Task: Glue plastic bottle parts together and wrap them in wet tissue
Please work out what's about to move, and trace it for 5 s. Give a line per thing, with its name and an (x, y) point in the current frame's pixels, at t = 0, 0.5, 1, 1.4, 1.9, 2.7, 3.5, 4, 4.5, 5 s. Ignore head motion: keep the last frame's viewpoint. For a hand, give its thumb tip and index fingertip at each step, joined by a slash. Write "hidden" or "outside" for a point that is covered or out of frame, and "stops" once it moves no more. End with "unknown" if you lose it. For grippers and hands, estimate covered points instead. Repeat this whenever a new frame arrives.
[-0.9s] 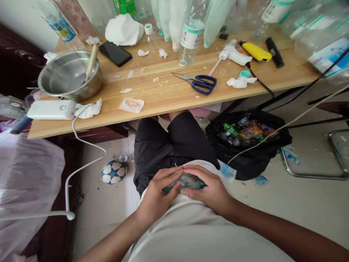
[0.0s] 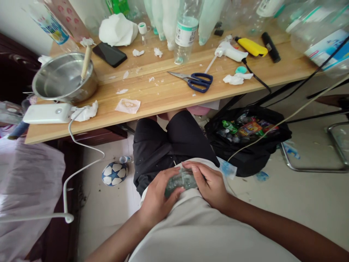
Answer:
larger clear bottle top with green cap: (174, 183) (175, 184) (177, 183) (180, 177) (164, 157) (186, 176) (185, 182) (184, 183) (183, 179) (180, 184)
smaller clear bottle top with open neck: (189, 179) (191, 180) (191, 181) (191, 174) (179, 151) (199, 175) (199, 181) (199, 184) (200, 175) (200, 182)
left hand: (181, 188)/(181, 175) (181, 190)/(178, 171) (190, 202)/(183, 167) (193, 190)/(187, 165) (174, 164)/(166, 146) (190, 187)/(188, 169) (191, 192)/(190, 175) (191, 193)/(189, 175) (191, 193)/(191, 171) (183, 199)/(189, 168)
right hand: (194, 169)/(184, 167) (192, 170)/(184, 171) (189, 172)/(183, 174) (193, 161)/(188, 167) (182, 159)/(179, 156) (200, 180)/(188, 192) (196, 195)/(195, 204) (196, 195)/(195, 211) (195, 181)/(190, 194) (197, 189)/(184, 187)

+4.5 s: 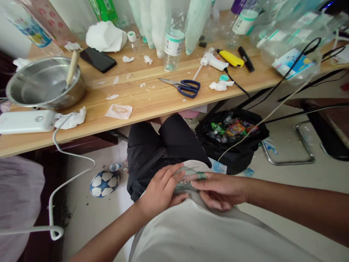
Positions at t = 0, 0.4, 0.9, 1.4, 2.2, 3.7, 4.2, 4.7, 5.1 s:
larger clear bottle top with green cap: (179, 183) (175, 187) (174, 192) (171, 192) (160, 153) (91, 150) (53, 152) (101, 142) (121, 141)
smaller clear bottle top with open neck: (194, 177) (195, 184) (196, 190) (196, 190) (173, 135) (123, 153) (87, 170) (125, 156) (148, 146)
left hand: (187, 196)/(186, 173) (179, 203)/(184, 171) (179, 209)/(185, 172) (182, 215)/(184, 176) (166, 165)/(162, 140) (69, 151)/(90, 136) outside/(64, 131) (78, 144)/(103, 127) (114, 149)/(124, 130)
right hand: (190, 183)/(186, 197) (192, 191)/(180, 190) (197, 211)/(185, 194) unknown

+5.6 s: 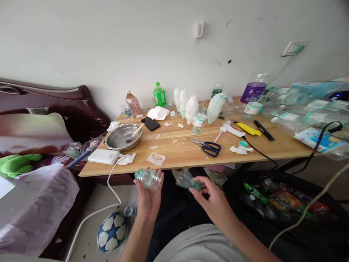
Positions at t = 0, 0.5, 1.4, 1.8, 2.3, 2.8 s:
larger clear bottle top with green cap: (148, 178) (150, 174) (161, 137) stops
smaller clear bottle top with open neck: (188, 180) (183, 143) (182, 141) (177, 147) (180, 157) (177, 144)
left hand: (133, 175)/(147, 168) (139, 170)/(149, 166) (162, 138)/(158, 130) (182, 154)/(174, 137) (187, 160)/(183, 145) (162, 145)/(161, 138)
right hand: (193, 187)/(193, 181) (186, 149)/(189, 140) (180, 143)/(179, 143) (182, 149)/(181, 150) (189, 156)/(187, 161) (185, 143)/(183, 145)

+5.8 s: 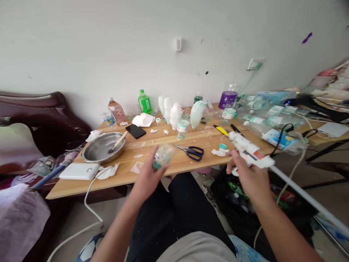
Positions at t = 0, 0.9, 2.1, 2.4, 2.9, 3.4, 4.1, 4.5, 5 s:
larger clear bottle top with green cap: (162, 156) (177, 164) (178, 164) (178, 165) (177, 164) (176, 163) (172, 165) (169, 172) (167, 174)
white hot glue gun: (248, 150) (200, 174) (200, 171) (200, 172) (200, 172) (200, 173) (200, 175) (198, 178) (196, 181)
left hand: (165, 164)/(157, 146) (177, 168)/(176, 160) (171, 173)/(174, 159) (171, 173)/(174, 159) (170, 172)/(173, 158) (174, 174)/(175, 160) (170, 176)/(167, 163) (167, 184)/(161, 169) (166, 187)/(160, 172)
right hand: (231, 152)/(227, 158) (193, 176)/(193, 176) (195, 173)/(195, 174) (195, 174)/(196, 176) (195, 175)/(196, 178) (195, 176)/(195, 176) (195, 177)/(194, 175) (193, 182)/(195, 187) (190, 184)/(195, 191)

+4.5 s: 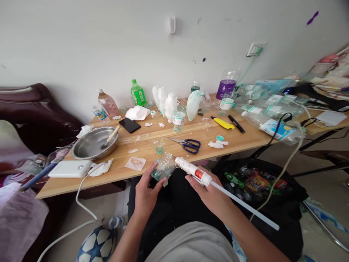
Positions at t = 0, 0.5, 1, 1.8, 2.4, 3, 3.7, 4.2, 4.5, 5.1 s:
larger clear bottle top with green cap: (164, 167) (162, 169) (161, 171) (157, 172) (152, 171) (153, 175) (156, 178) (155, 178) (157, 180) (159, 181)
white hot glue gun: (194, 172) (192, 175) (191, 178) (182, 181) (177, 176) (176, 186) (180, 190) (182, 193) (181, 192) (188, 196)
left hand: (162, 179)/(156, 164) (161, 182)/(155, 167) (161, 183)/(154, 168) (159, 184)/(151, 172) (155, 182)/(144, 172) (155, 187)/(144, 176) (158, 190)/(146, 178) (154, 190)/(146, 178) (157, 191)/(148, 180) (153, 192)/(148, 179)
right hand: (188, 176)/(191, 181) (185, 179)/(190, 185) (184, 181)/(189, 188) (176, 183)/(187, 192) (171, 179)/(177, 182) (167, 192)/(178, 194) (172, 195)/(185, 200) (174, 198)/(185, 203) (175, 196)/(185, 201) (181, 200)/(183, 199)

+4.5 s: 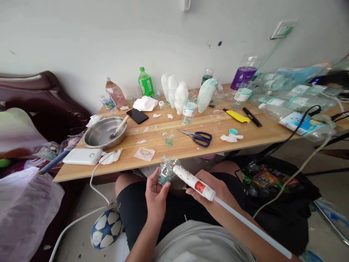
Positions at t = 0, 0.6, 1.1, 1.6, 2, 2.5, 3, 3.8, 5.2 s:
white hot glue gun: (194, 183) (203, 188) (198, 188) (199, 190) (198, 190) (199, 190) (200, 191) stops
right hand: (189, 187)/(197, 193) (195, 191)/(196, 191) (192, 190)/(203, 198) (193, 192)/(202, 200) (193, 192)/(202, 199) (193, 193)/(202, 199) (193, 195)/(205, 203) (197, 194)/(207, 203) (195, 196)/(205, 202)

